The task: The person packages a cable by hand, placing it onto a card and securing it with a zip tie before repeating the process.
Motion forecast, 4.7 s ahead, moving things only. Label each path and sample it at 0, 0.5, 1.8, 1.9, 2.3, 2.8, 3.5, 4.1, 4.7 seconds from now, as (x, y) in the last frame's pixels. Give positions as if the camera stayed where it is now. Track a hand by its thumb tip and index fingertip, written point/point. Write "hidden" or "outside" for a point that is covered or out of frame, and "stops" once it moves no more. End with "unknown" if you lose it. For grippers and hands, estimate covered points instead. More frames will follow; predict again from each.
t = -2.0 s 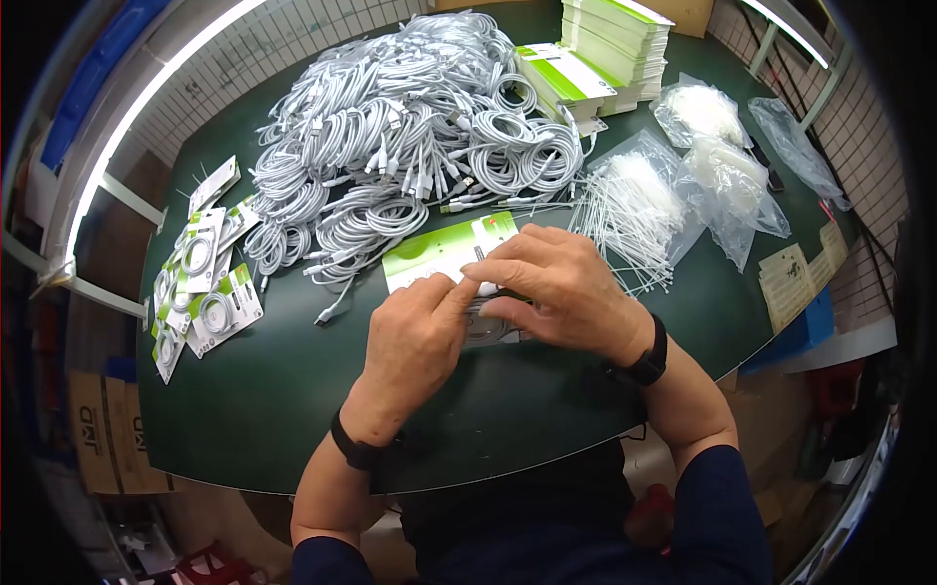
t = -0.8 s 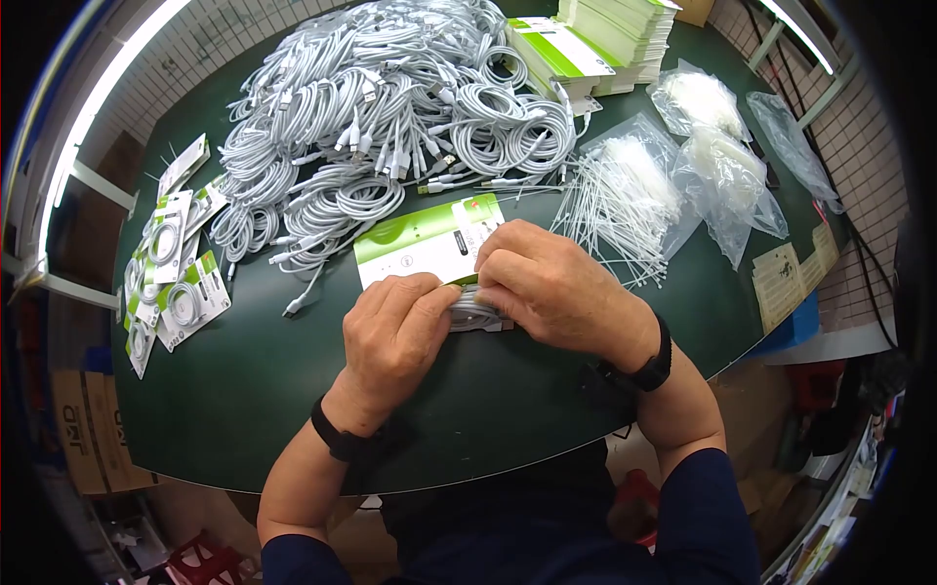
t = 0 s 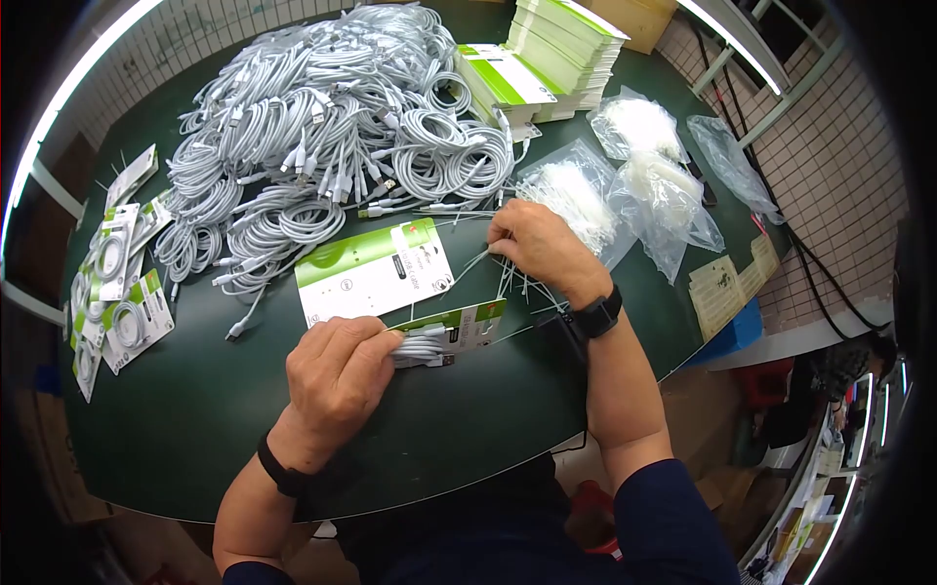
green and white packaging card: (432, 332) (436, 332) (448, 351) stops
coiled white USB cable: (414, 347) (415, 348) (429, 366) stops
white zip tie: hidden hidden (453, 289) (444, 262) (425, 257) (436, 275) (420, 303) (415, 310) (439, 376)
left hand: (380, 349)/(392, 336) (382, 349)/(393, 336) (393, 364)/(406, 355) (391, 365)/(406, 355) (393, 368)/(408, 358) (399, 361)/(410, 350) stops
right hand: (495, 246)/(496, 239) (494, 234)/(495, 229) (445, 263)/(434, 259) (445, 256)/(438, 257) (443, 243)/(438, 243) (439, 234)/(433, 233) (423, 256)/(418, 258) (414, 270)/(410, 272) (413, 335)/(407, 331)

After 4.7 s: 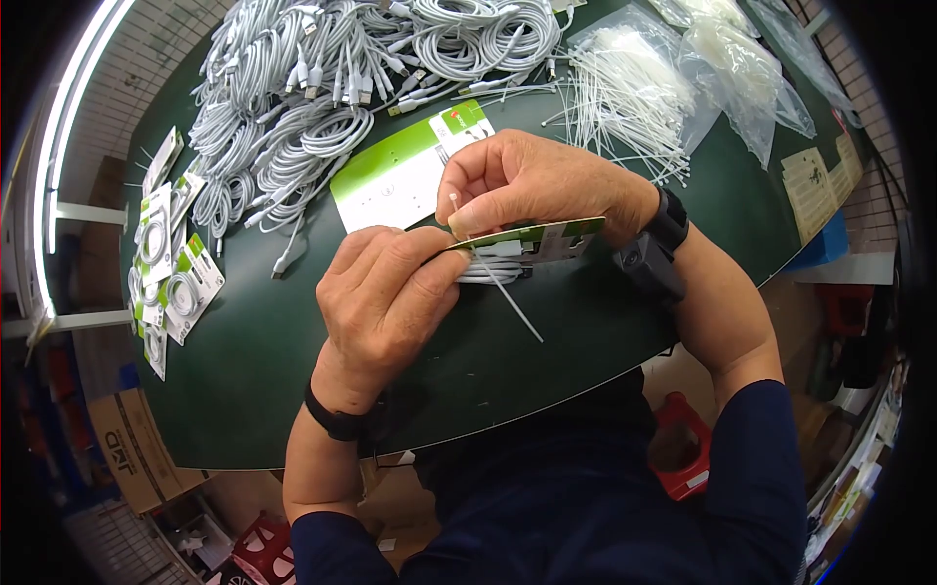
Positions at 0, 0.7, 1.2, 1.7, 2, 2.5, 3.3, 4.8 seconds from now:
green and white packaging card: (505, 246) (494, 256) (473, 280) (475, 284) (476, 292) (481, 294) (476, 288) (426, 282)
coiled white USB cable: (483, 268) (475, 277) (455, 278) (464, 280) (468, 285) (472, 286) (467, 287) (421, 282)
white zip tie: (495, 281) (462, 260) (422, 213) (437, 212) (429, 223) (430, 218) (434, 205) (414, 255)
left hand: (447, 272)/(458, 253) (441, 277)/(445, 264) (429, 263)/(430, 240) (430, 269)/(436, 250) (438, 270)/(441, 251) (444, 272)/(447, 254) (439, 268)/(443, 252) (392, 268)/(409, 241)
right hand: (456, 232)/(451, 228) (465, 223)/(454, 214) (445, 229)/(422, 194) (439, 222)/(436, 211) (430, 212)/(432, 204) (426, 204)/(430, 198) (429, 210)/(420, 197) (443, 277)/(422, 293)

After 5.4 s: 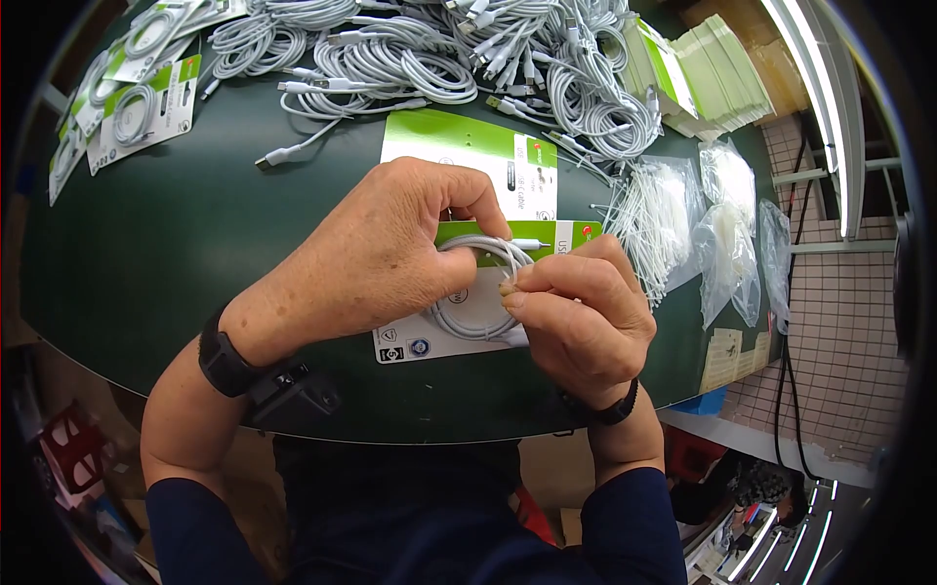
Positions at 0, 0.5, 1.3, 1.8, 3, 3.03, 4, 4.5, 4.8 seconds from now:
green and white packaging card: (483, 290) (479, 293) (508, 281) (520, 286) (544, 313) (542, 313) (536, 291) (533, 272) (538, 225)
coiled white USB cable: (479, 287) (474, 289) (486, 279) (494, 286) (524, 315) (523, 315) (519, 290) (532, 278) (546, 244)
white zip tie: (507, 260) (501, 258) (493, 242) (494, 244) (518, 260) (517, 260) (539, 222) (570, 217) (592, 213)
left hand: (456, 257)/(488, 243) (460, 257)/(487, 244) (461, 244)/(495, 235) (470, 247)/(506, 234) (493, 327)/(545, 301) (492, 327)/(540, 299) (490, 282)/(527, 254) (501, 277)/(540, 243) (513, 218)/(542, 97)

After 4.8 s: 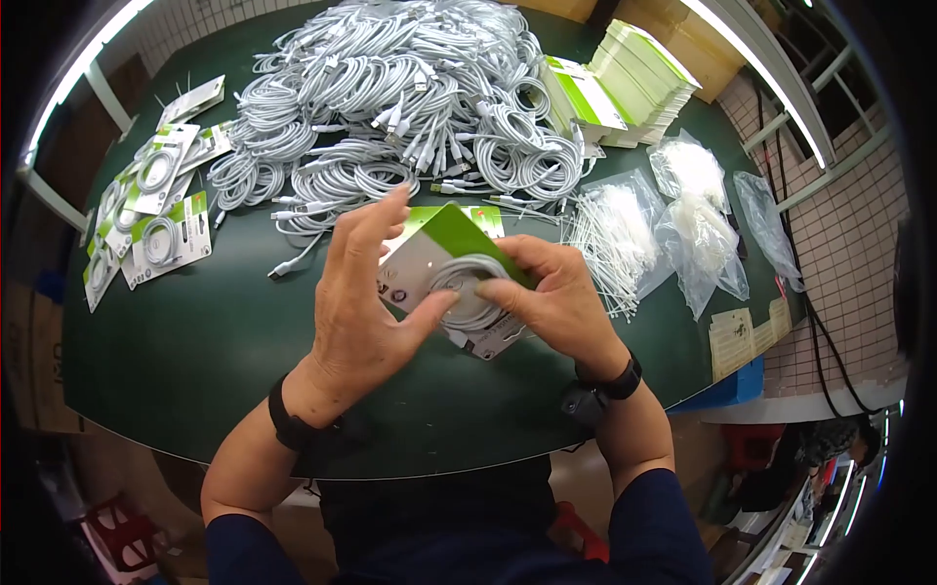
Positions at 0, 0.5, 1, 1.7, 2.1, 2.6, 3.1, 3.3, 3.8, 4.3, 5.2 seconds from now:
green and white packaging card: (457, 281) (462, 306) (465, 311) (450, 281) (399, 219) (411, 227) (407, 231) (398, 234) (434, 242) (440, 256) (435, 249)
coiled white USB cable: (467, 292) hidden hidden (460, 297) (410, 237) (421, 248) (419, 242) (414, 238) hidden hidden hidden
white zip tie: (494, 260) (514, 246) (510, 250) hidden hidden hidden hidden hidden hidden (466, 210) hidden
white zip tie: hidden hidden hidden hidden hidden hidden hidden (530, 222) (547, 210) (519, 215) (537, 221)
left hand: (437, 281)/(414, 200) (452, 307)/(438, 275) (460, 319)/(443, 297) (437, 282)/(434, 243) (378, 238)/(366, 203) (392, 249)/(378, 216) (377, 242)/(377, 219) (367, 246)/(384, 219) (430, 276)/(420, 238) (449, 298)/(427, 284) (444, 294)/(424, 278)
right hand: (479, 297)/(471, 255) (495, 300)/(525, 248) (486, 317)/(515, 291) (496, 281)/(496, 257) (566, 239)/(572, 228) (539, 224)/(548, 219) (548, 234)/(554, 227) (550, 234)/(552, 234) (566, 206)/(565, 199) (539, 235)/(526, 227) (532, 227)/(521, 222)

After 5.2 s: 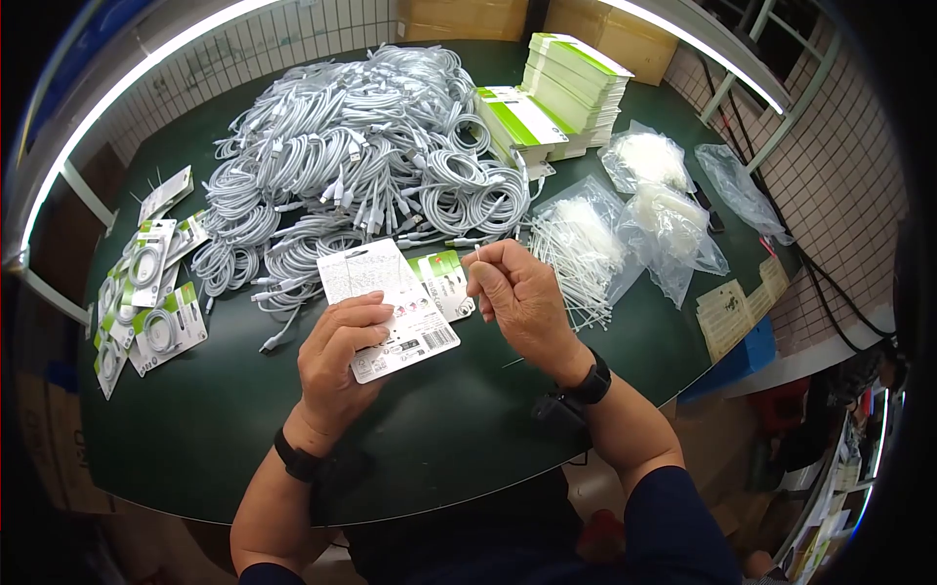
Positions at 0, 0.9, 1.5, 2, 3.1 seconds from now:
green and white packaging card: (387, 307) (375, 312) (375, 317) (378, 320) (398, 348)
white zip tie: hidden (396, 271) (399, 274) (405, 277) (438, 373)
white zip tie: (477, 260) (456, 361) (452, 356) (434, 353) (375, 271)
left hand: (405, 345)/(380, 335) (397, 348)/(372, 347) (400, 351)/(376, 349) (407, 355)/(381, 349) (361, 324)/(373, 303)
right hand: (473, 268)/(463, 265) (451, 371)/(449, 359) (451, 360)/(442, 349) (437, 362)/(430, 349) (456, 325)/(450, 295)

